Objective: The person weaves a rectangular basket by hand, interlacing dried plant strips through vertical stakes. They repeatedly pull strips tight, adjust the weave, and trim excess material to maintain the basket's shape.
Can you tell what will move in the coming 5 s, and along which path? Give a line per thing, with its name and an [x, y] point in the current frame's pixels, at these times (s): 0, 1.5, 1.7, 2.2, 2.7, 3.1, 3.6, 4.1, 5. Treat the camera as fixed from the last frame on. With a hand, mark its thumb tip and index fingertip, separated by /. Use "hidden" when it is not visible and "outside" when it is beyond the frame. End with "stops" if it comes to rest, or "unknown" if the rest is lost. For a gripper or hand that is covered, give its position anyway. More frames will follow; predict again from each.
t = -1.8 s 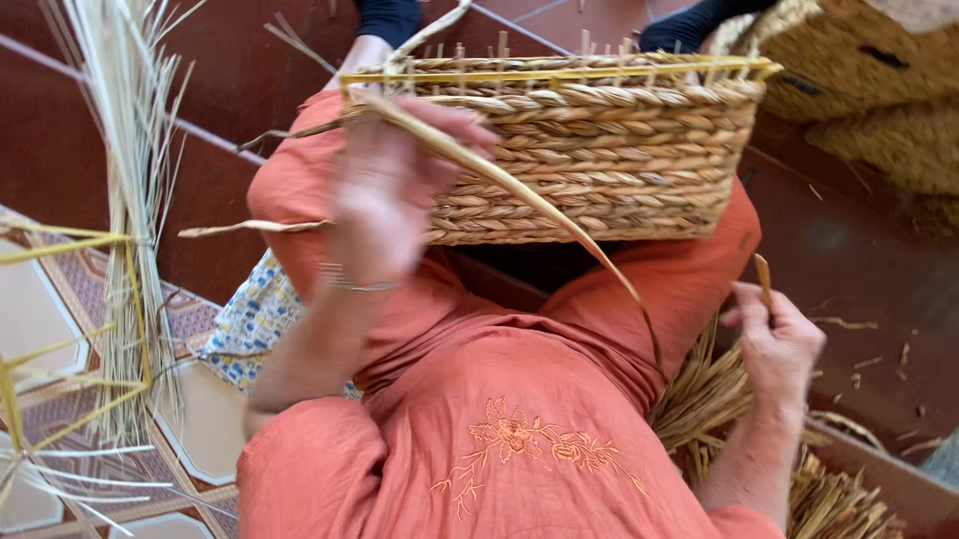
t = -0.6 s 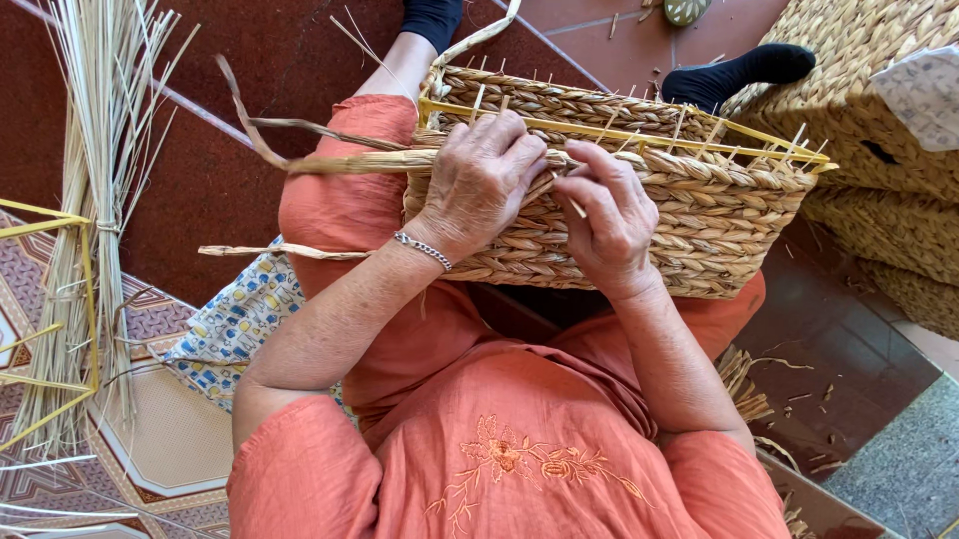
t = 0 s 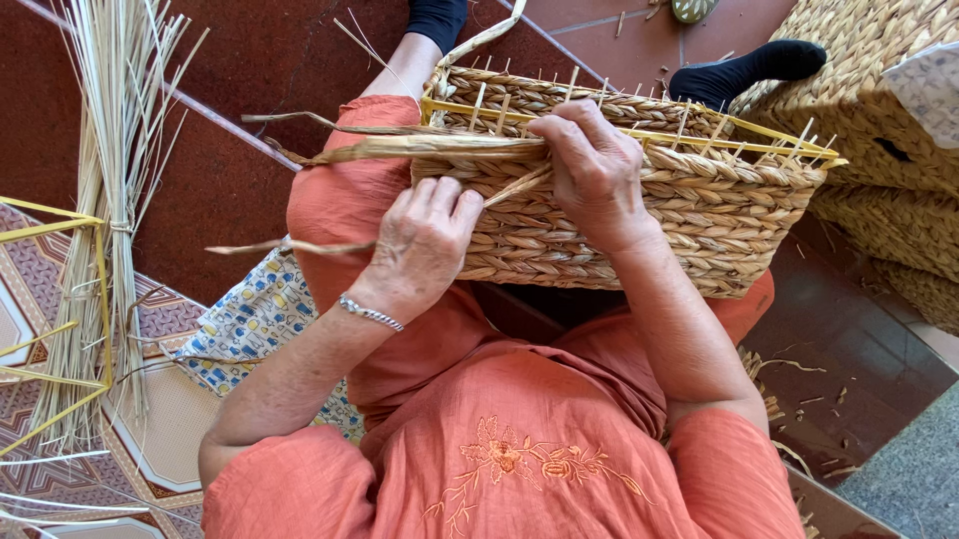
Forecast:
rectangular woven basket: [617, 202] [635, 186] [630, 184] [621, 185] [620, 197] [620, 195] [618, 198] [618, 200] [581, 198]
long dried plant strip: [397, 147] [353, 144] [343, 128] [342, 134] [350, 137] [388, 118] [397, 97] [463, 114] [385, 120]
left hand: [467, 211]/[468, 194] [505, 143]/[514, 108] [470, 119]/[477, 91] [446, 163]/[430, 162] [454, 165]/[446, 155] [489, 187]/[489, 166] [513, 107]/[514, 101] [456, 131]/[447, 72] [431, 149]/[424, 129]
right hand: [551, 131]/[535, 119] [544, 139]/[539, 131] [538, 141]/[542, 137] [530, 124]/[539, 127] [535, 146]/[517, 123] [530, 138]/[526, 121] [536, 132]/[528, 116] [515, 137]/[515, 127] [494, 153]/[480, 123]

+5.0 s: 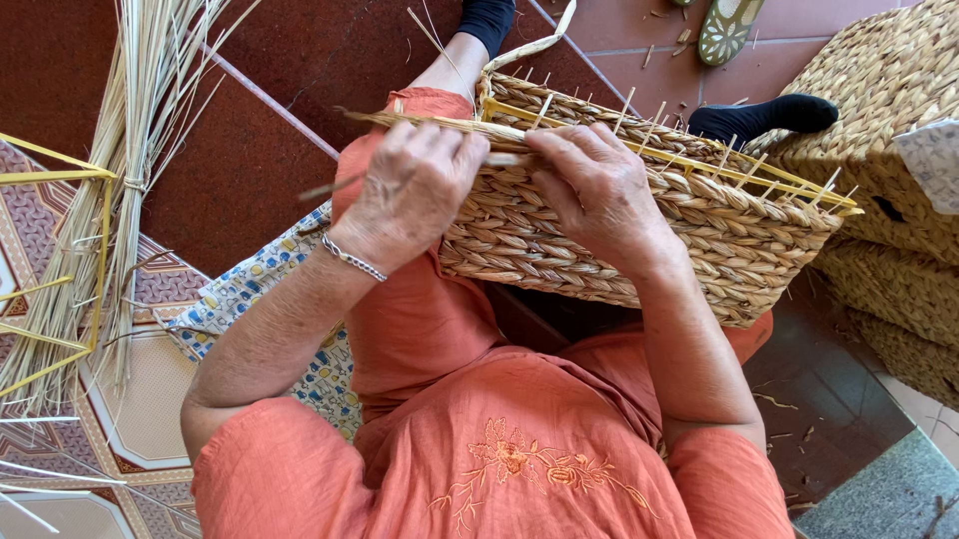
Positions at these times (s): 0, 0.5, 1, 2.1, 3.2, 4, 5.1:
long dried plant strip: [442, 124] [398, 124] [399, 135] [477, 166] [490, 234] [479, 196] [374, 90]
left hand: [477, 156]/[472, 138] [527, 117]/[525, 101] [513, 171]/[511, 163] [468, 189]/[448, 148] [488, 189]/[498, 130] [516, 102]/[527, 111] unknown
right hand: [542, 166]/[535, 137] [544, 137]/[550, 124] [524, 126]/[532, 104] [518, 113]/[501, 102] [513, 159]/[515, 143] [503, 140]/[492, 125] [519, 131]/[522, 74]

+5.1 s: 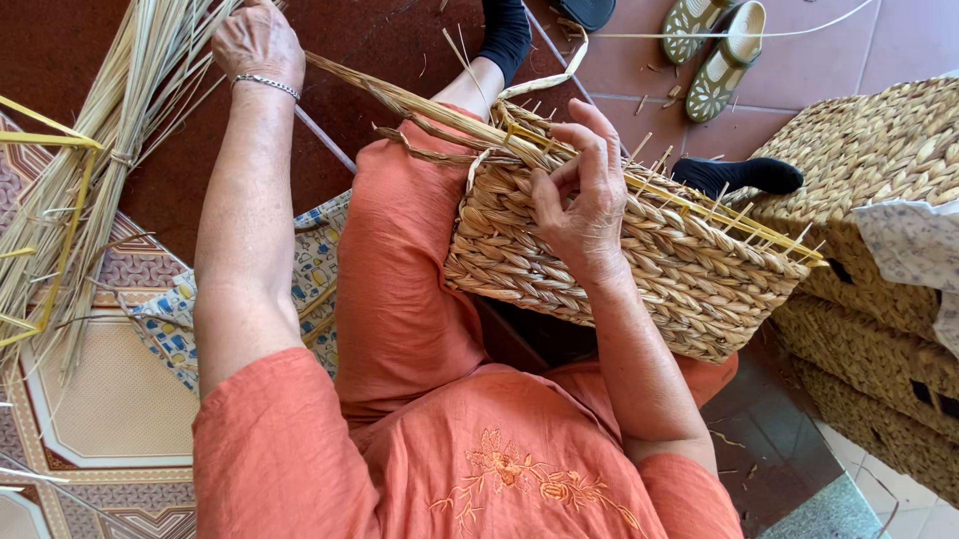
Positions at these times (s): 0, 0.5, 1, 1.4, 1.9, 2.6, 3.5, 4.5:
rectangular woven basket: [629, 243] [616, 247] [604, 247] [609, 253] [618, 257] [625, 327] [641, 460] [670, 483]
long dried plant strip: [412, 105] [487, 123] [461, 142] [485, 145] [476, 137] [623, 267] [654, 423] [659, 490]
right hand: [537, 162]/[550, 113] [489, 106]/[485, 76] [478, 121]/[478, 88] [490, 120]/[478, 87] [475, 123]/[504, 102] [823, 387]/[866, 380] [733, 477]/[750, 492] [728, 488]/[747, 497]

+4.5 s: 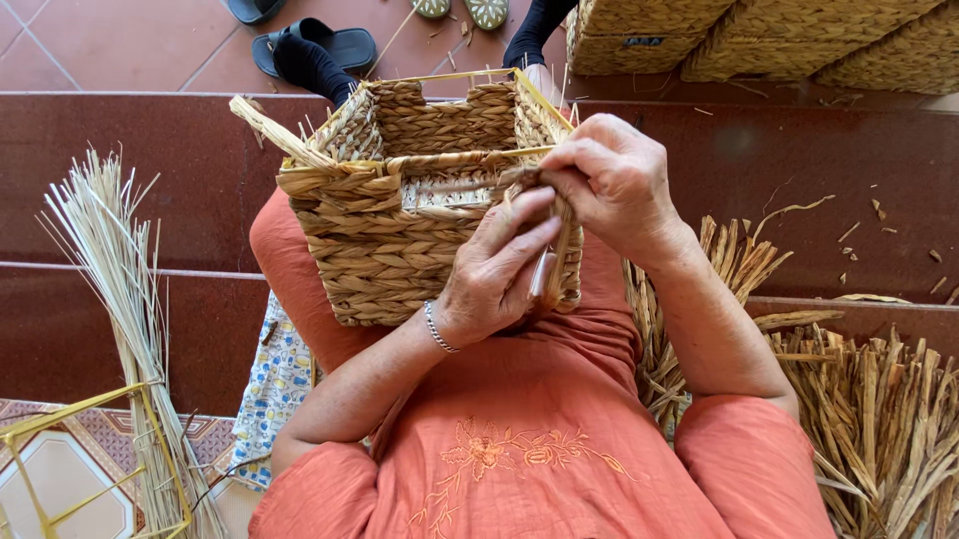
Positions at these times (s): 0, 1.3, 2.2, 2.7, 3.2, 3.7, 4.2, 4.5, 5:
rectangular woven basket: [435, 202] [471, 177] [446, 190] [446, 190] [437, 187] [438, 176] stops
long dried plant strip: [559, 240] [530, 257] [558, 231] [558, 231] [542, 246] [547, 248] [549, 244] [550, 237] [422, 171]
long dried plant strip: hidden [643, 240] [552, 264] [457, 289] [415, 261] [375, 235] [382, 226] [405, 225] [419, 233]
left hand: [546, 253]/[554, 217] [491, 188]/[490, 186] [477, 256]/[490, 227] [421, 282]/[432, 270] unknown
right hand: [545, 170]/[548, 158] [634, 250]/[638, 252] [551, 297]/[558, 277] [548, 292]/[562, 274] [553, 161]/[561, 152] [564, 194]/[570, 182] [567, 157]/[575, 155] [556, 147]/[572, 126] [546, 176]/[537, 148]

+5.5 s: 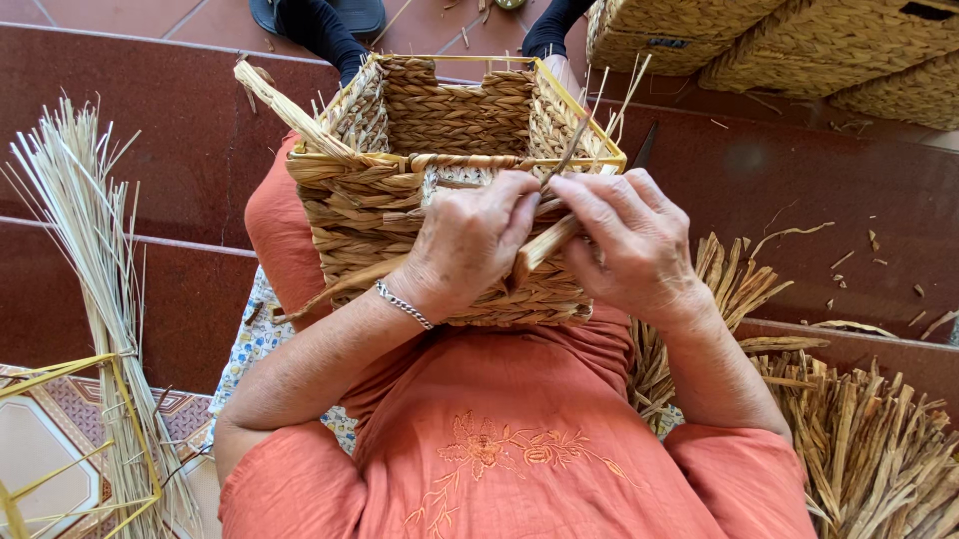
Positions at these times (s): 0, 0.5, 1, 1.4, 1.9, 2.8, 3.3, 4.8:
rectangular woven basket: [454, 195] [438, 186] [447, 167] [447, 171] [460, 190] [455, 187] [442, 184] [439, 181]
long dried plant strip: [544, 244] [540, 260] [563, 218] [542, 178] [560, 193] [556, 182] [537, 165] [614, 221]
long dried plant strip: [367, 274] [403, 255] [416, 248] [420, 246] [437, 260] [434, 260] [416, 260] [322, 246]
left hand: [537, 196]/[535, 185] [508, 151]/[542, 142] [502, 121]/[484, 126] [399, 109]/[395, 78] [501, 168]/[492, 167] [461, 183]/[443, 185] [439, 174]/[443, 153] [460, 212]/[471, 183]
right hand: [582, 228]/[562, 177] [516, 232]/[536, 177] [566, 195]/[571, 167] [567, 200]/[548, 172] [635, 169]/[654, 138] [562, 192]/[576, 121] [527, 186]/[536, 175] [554, 186]/[581, 181]

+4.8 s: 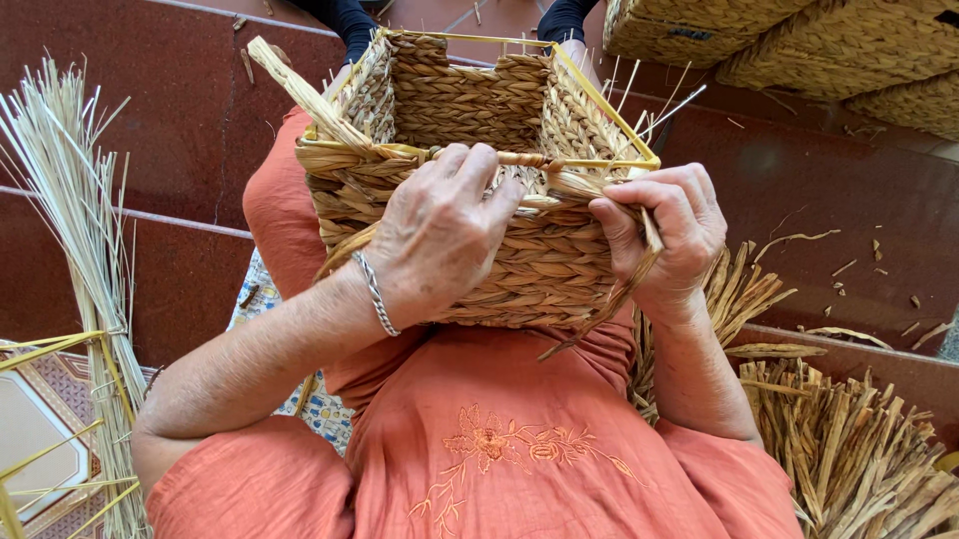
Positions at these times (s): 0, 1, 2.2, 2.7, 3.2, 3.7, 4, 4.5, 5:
rectangular woven basket: [472, 183] [460, 186] [469, 185] [465, 185] [461, 186] [465, 189] [468, 189] [482, 187] [493, 190]
long dried plant strip: [352, 244] [510, 135] [609, 110] [630, 153] [621, 155] [623, 152] [629, 150] [645, 119] [652, 101]
left hand: [493, 216]/[506, 188] [525, 192]/[515, 191] [561, 183]/[566, 176] [576, 190]/[579, 194] [577, 189]/[572, 196] [580, 185]/[571, 182] [586, 142]/[594, 125] [560, 193]/[585, 174] [572, 190]/[594, 175]
right hand: [590, 196]/[619, 193] [611, 119]/[606, 110] outside [613, 237]/[614, 223] [622, 268]/[607, 253] [597, 218]/[597, 178] [606, 217]/[602, 195] [602, 233]/[626, 198] [627, 204]/[653, 206]

